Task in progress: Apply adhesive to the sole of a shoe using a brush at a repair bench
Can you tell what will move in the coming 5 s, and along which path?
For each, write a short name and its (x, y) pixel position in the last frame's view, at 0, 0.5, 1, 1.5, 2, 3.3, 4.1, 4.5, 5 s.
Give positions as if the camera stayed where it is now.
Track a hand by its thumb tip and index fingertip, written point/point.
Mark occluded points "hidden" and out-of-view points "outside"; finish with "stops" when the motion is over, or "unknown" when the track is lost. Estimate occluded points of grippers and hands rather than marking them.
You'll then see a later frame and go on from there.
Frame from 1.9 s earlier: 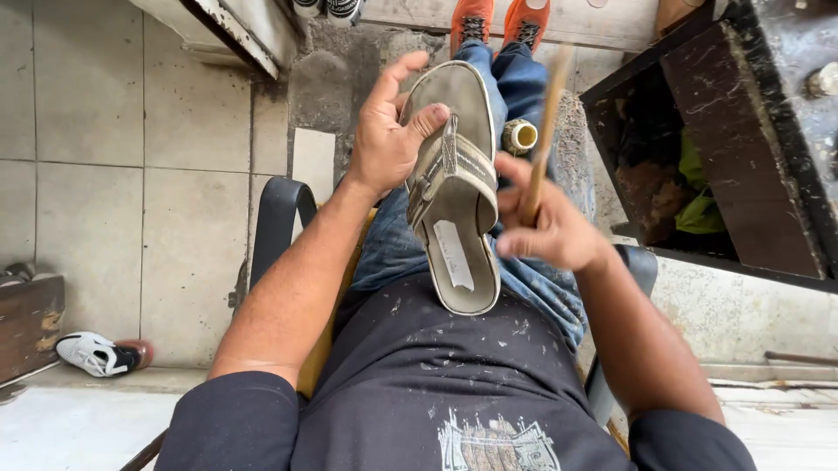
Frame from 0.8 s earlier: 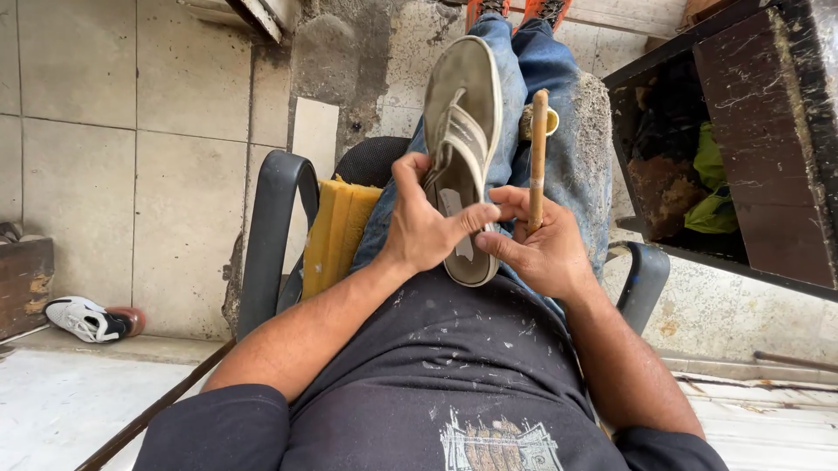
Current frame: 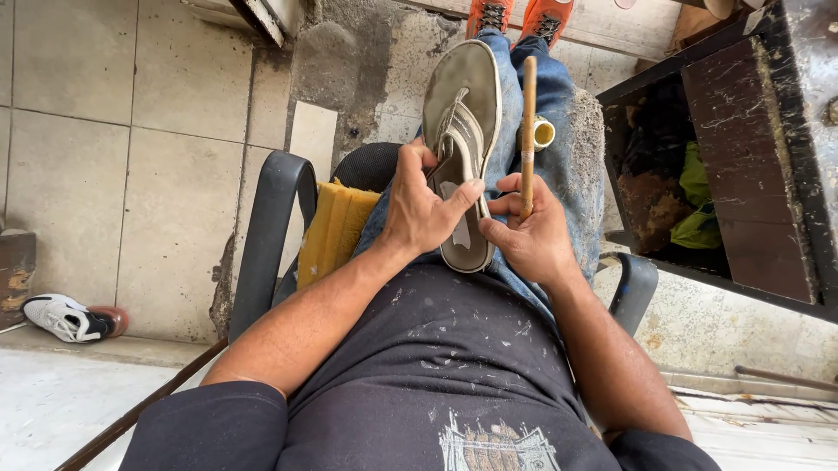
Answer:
beige thong sandal: (462, 156) (460, 166) (448, 176) (445, 162) (448, 159) (448, 157) (451, 163) stops
long wooden-handled brush: (528, 164) (531, 169) (681, 182) (638, 165) (695, 157) (621, 229) (608, 224) (639, 204) (609, 219)
left hand: (472, 184)/(432, 165) (478, 175)/(449, 185) (459, 186)/(443, 186) (457, 171)/(442, 165) (457, 166)/(443, 161) (455, 164)/(450, 168) (461, 164)/(444, 179) stops
right hand: (480, 223)/(495, 186) (476, 228)/(491, 190) (620, 163)/(582, 172) (571, 146)/(569, 135) (626, 140)/(643, 138) (501, 190)/(513, 196) (503, 159)/(513, 165) (513, 156)/(522, 160) (496, 165)/(508, 170)

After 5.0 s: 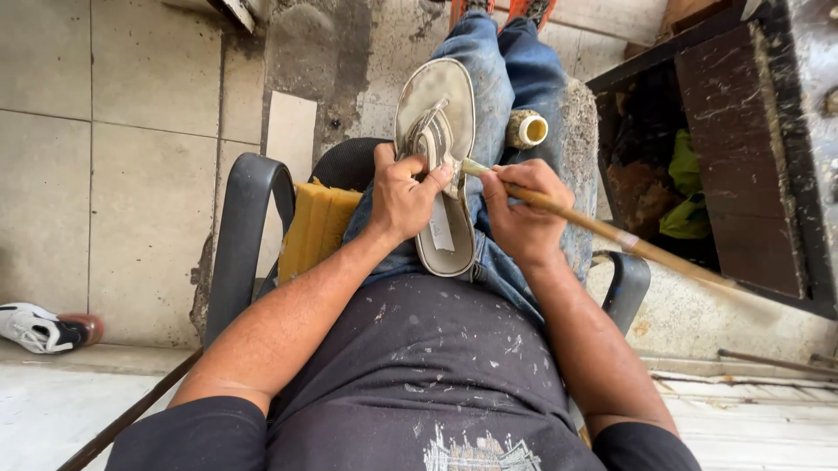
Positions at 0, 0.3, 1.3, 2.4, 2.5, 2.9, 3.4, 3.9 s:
beige thong sandal: (439, 166) (437, 167) (443, 167) (432, 160) (425, 140) (434, 160) stops
long wooden-handled brush: (605, 230) (560, 235) (629, 194) (585, 145) (576, 144) (649, 161) (623, 225) (620, 251)
left hand: (447, 168)/(429, 184) (445, 168)/(427, 184) (450, 167)/(433, 183) (438, 162)/(428, 171) (434, 152)/(423, 161) (438, 165)/(433, 156) (440, 164)/(436, 166) (440, 166)/(435, 167)
right hand: (485, 171)/(498, 177) (486, 160)/(496, 164) (501, 173)/(517, 177) (537, 138)/(541, 126) (529, 142)/(536, 133) (631, 152)/(619, 152) (506, 218)/(533, 217) (506, 236)/(530, 239)

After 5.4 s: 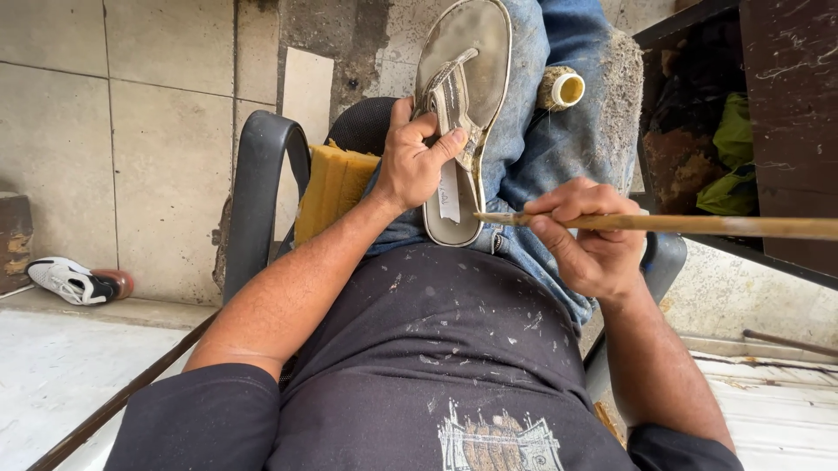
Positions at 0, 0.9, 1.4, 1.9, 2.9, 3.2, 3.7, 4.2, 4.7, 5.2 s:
long wooden-handled brush: (661, 224) (659, 201) (671, 171) (674, 180) (670, 197) (672, 176) (665, 190) (667, 202) (491, 110) (571, 92)
right hand: (529, 213)/(560, 217) (522, 152)/(540, 170) (550, 152)/(578, 169) (542, 139)/(562, 157) (531, 155)/(551, 164) (520, 157)/(542, 170) (510, 151)/(525, 162) (515, 163)/(533, 175) (511, 184)/(507, 168) (511, 168)/(525, 159)

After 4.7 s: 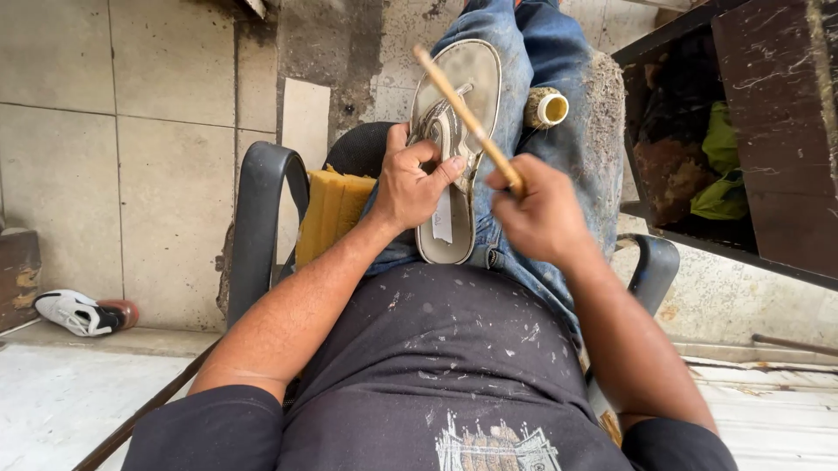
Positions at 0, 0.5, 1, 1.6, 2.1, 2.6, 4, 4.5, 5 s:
beige thong sandal: (453, 150) (452, 153) (453, 145) (445, 145) (444, 131) (460, 162) (483, 160) (477, 157) (451, 174)
long wooden-handled brush: (478, 133) (550, 114) (514, 98) (516, 97) (484, 188) (517, 219) (638, 57) (617, 17) (699, 109)
left hand: (460, 158)/(436, 171) (461, 160)/(437, 171) (443, 169)/(460, 159) (434, 170)/(449, 160) (387, 181)/(373, 188) (493, 192)/(495, 169) (506, 183)/(485, 180) (488, 170)/(481, 168) (467, 165)/(445, 165)
right hand: (501, 202)/(496, 187) (499, 187)/(512, 177) (475, 182)/(497, 150) (477, 180)/(497, 145) (506, 173)/(518, 170) (510, 190)/(516, 182) (563, 104)/(565, 72) (518, 134)/(546, 73) (616, 92)/(566, 121)

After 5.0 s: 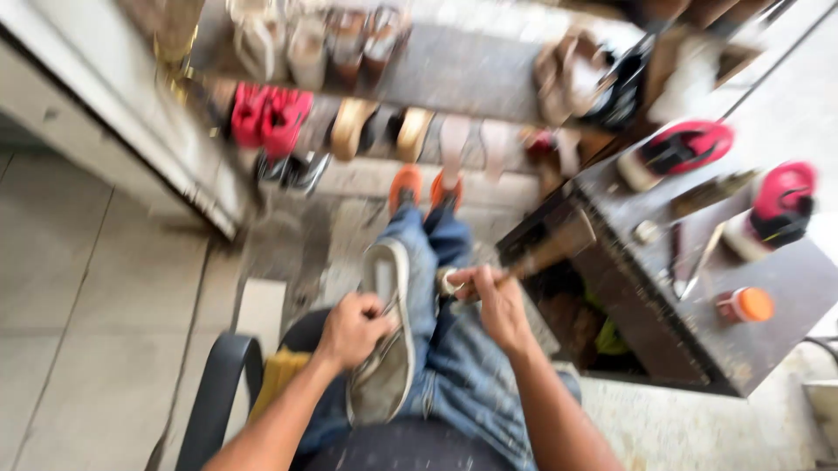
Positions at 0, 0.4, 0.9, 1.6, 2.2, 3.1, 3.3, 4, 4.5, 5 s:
beige thong sandal: (382, 331) (387, 315) (401, 324) (401, 322) (399, 316) (400, 311) stops
long wooden-handled brush: (521, 268) (597, 299) (590, 327) (600, 324) (542, 292) (545, 283) (580, 289) (552, 322) (532, 336) (520, 336)
left hand: (393, 323)/(377, 325) (391, 300)/(383, 311) (408, 314)/(392, 320) (410, 312)/(392, 318) (405, 311)/(392, 318) (410, 308)/(396, 310) stops
right hand: (472, 264)/(452, 285) (521, 274)/(513, 282) (512, 290)/(518, 288) (524, 288)/(521, 290) (479, 282)/(481, 277) (521, 274)/(524, 280) (577, 268)/(573, 283) (490, 308)/(488, 299) (435, 299)/(447, 297) (432, 296)/(443, 299)

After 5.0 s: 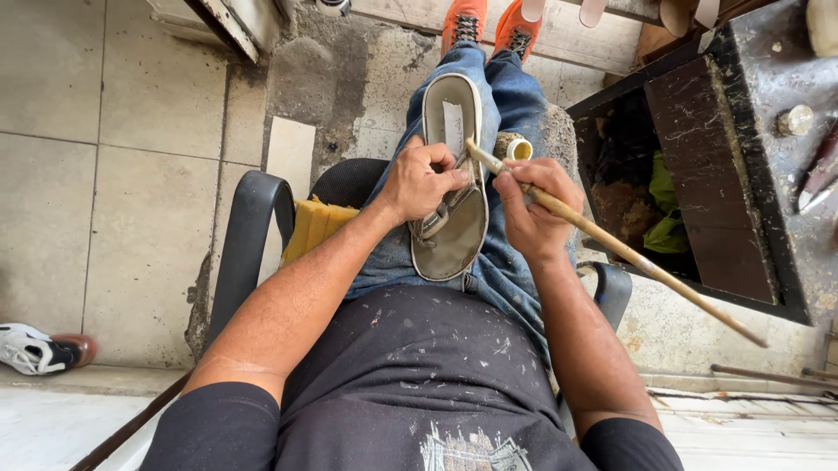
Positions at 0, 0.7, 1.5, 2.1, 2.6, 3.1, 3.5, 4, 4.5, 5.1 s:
long wooden-handled brush: (605, 238) (644, 211) (631, 246) (634, 235) (595, 234) (707, 193) (569, 168) (676, 170) (663, 167) (660, 153)
left hand: (465, 177)/(451, 179) (465, 177)/(451, 179) (468, 178)/(454, 180) (468, 179)/(455, 183) (467, 181)/(454, 184) (470, 187)/(452, 182) (460, 187)/(444, 181) (465, 168)/(448, 162) stops
right hand: (500, 170)/(515, 176) (512, 167)/(522, 173) (501, 160)/(511, 165) (505, 165)/(511, 174) (498, 165)/(505, 173) (587, 176)/(574, 168) (519, 159)/(526, 151) (644, 158)/(629, 159) (546, 155)/(558, 155) (532, 138)/(545, 141)

